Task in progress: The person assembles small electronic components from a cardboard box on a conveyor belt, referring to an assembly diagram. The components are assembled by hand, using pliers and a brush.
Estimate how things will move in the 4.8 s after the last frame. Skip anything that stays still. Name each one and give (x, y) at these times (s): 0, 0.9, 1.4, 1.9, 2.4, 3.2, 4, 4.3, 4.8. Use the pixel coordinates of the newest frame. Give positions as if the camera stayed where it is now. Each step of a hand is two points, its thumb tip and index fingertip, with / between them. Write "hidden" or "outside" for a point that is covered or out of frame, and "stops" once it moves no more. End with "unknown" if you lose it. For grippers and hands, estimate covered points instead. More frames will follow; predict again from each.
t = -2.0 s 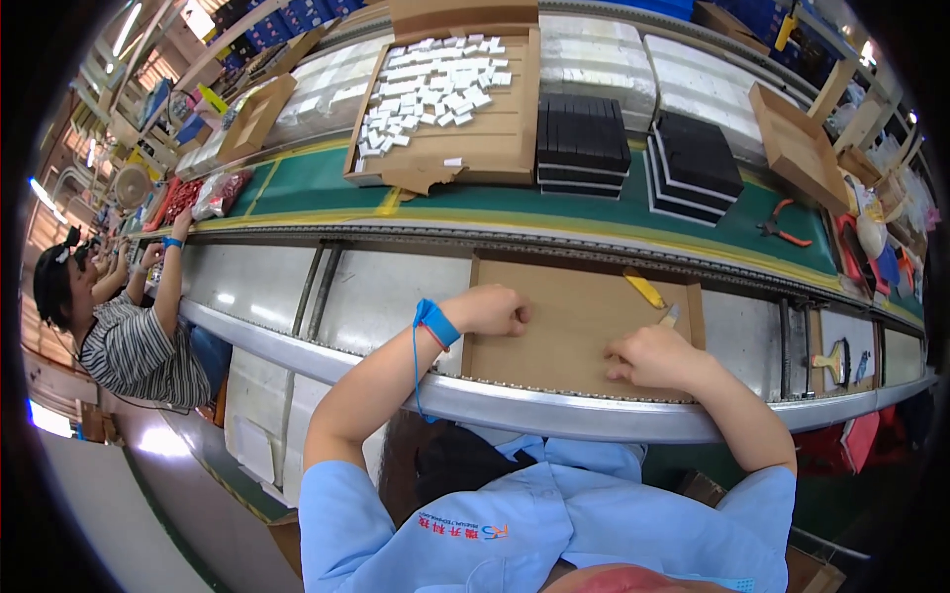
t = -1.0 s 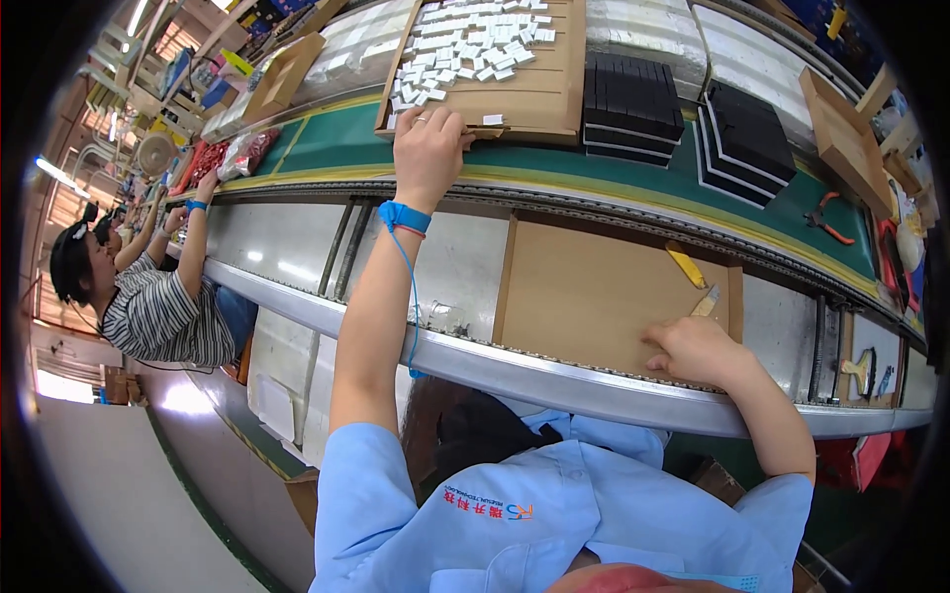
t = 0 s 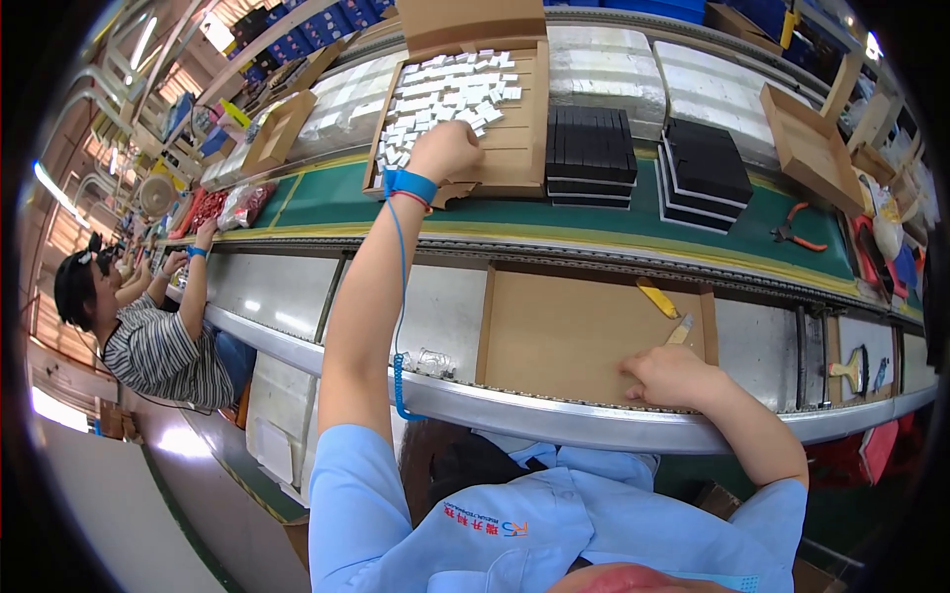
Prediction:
handful of small white components: hidden (479, 121) (479, 121) (425, 118) (482, 184) (552, 298) (554, 306) stops
left hand: (481, 165)/(463, 157) (492, 140)/(475, 114) (482, 134)/(485, 114) (410, 107)/(428, 104) (473, 152)/(502, 164) (573, 276)/(580, 282) (586, 282)/(585, 288) stops

